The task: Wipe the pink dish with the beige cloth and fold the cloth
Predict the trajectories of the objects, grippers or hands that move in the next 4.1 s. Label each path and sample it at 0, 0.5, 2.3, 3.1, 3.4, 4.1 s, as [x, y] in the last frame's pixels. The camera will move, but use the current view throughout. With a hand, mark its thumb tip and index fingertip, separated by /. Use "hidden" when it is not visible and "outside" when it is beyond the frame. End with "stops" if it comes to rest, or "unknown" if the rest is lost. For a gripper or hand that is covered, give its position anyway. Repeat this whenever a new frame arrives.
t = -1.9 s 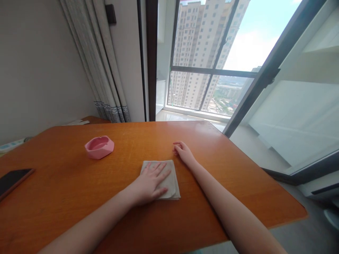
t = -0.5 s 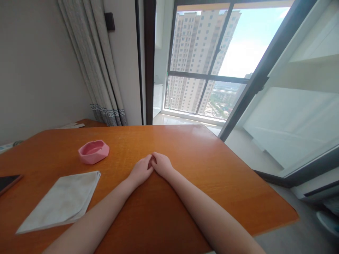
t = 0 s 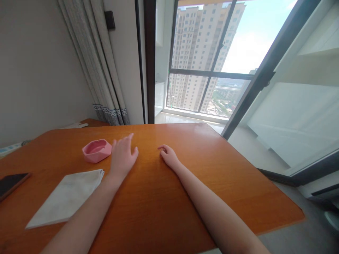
pink faceted dish: [97, 150] [111, 141] hidden [150, 155] [143, 147] [140, 148]
beige cloth: [70, 195] [70, 195] [140, 158] [156, 153] [151, 148] [148, 153]
left hand: [135, 149]/[133, 137] [121, 150]/[120, 149] unknown
right hand: [161, 153]/[157, 151] [163, 150]/[159, 148] [158, 138]/[145, 144] [148, 171]/[152, 165] [143, 162]/[144, 163] [147, 164]/[146, 164]

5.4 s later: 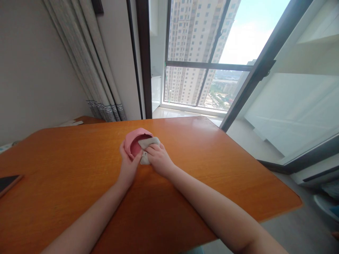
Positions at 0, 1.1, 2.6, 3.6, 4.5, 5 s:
beige cloth: [148, 147] [146, 150] [137, 153] [146, 152] stops
left hand: [138, 150]/[126, 138] [138, 150]/[131, 137] [138, 147]/[141, 140] [135, 145]/[137, 140] unknown
right hand: [145, 157]/[144, 158] [146, 159]/[144, 157] [139, 161]/[131, 150] [141, 162]/[138, 153] [140, 162]/[137, 151] [135, 167]/[129, 157]

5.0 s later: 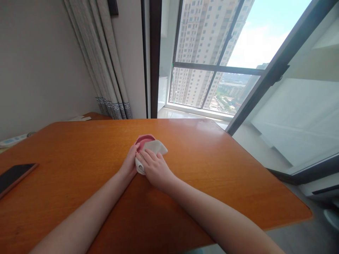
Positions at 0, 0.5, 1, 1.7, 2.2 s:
pink faceted dish: hidden [147, 142] [148, 147] [151, 151] [152, 148]
beige cloth: [151, 150] [155, 148] [169, 139] [167, 142] [166, 144]
right hand: [143, 164]/[137, 154] [147, 159]/[145, 155] [163, 142]/[165, 129] [164, 140]/[162, 131] [163, 142]/[164, 132]

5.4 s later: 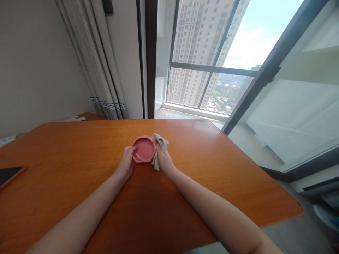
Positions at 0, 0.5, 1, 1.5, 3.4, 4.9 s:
pink faceted dish: [144, 150] [140, 149] [142, 151] [139, 149] [146, 150] [196, 138]
beige cloth: [160, 147] [155, 152] [158, 150] [155, 151] [186, 163] [160, 165]
left hand: [138, 146]/[138, 145] [133, 144]/[134, 141] [137, 147]/[137, 145] [132, 144]/[135, 141] [139, 147]/[141, 143] [159, 183]/[165, 172]
right hand: [156, 143]/[155, 138] [152, 146]/[150, 141] [155, 144]/[152, 141] [152, 146]/[150, 140] [186, 156]/[184, 152] [204, 136]/[203, 133]

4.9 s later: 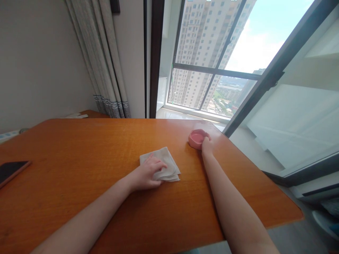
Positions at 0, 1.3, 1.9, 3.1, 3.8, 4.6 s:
beige cloth: [162, 164] [161, 164] [160, 165] [158, 148] [154, 161] [153, 159]
left hand: [161, 183]/[167, 172] [164, 179]/[161, 174] [160, 175]/[158, 173] [139, 149]/[141, 148] [144, 155]/[142, 148] [145, 156]/[144, 153]

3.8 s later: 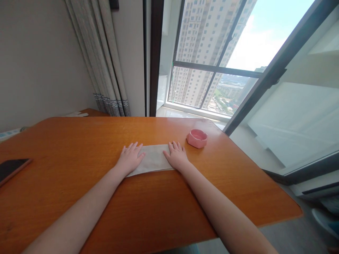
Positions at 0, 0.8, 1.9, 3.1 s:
beige cloth: [154, 159] [153, 157] [148, 148] [152, 150]
left hand: [144, 153]/[142, 146] [145, 153]/[144, 151] [126, 142]/[125, 139] [160, 164]/[165, 158]
right hand: [164, 151]/[169, 143] [170, 147]/[176, 141] [165, 151]/[167, 144] [164, 147]/[164, 137]

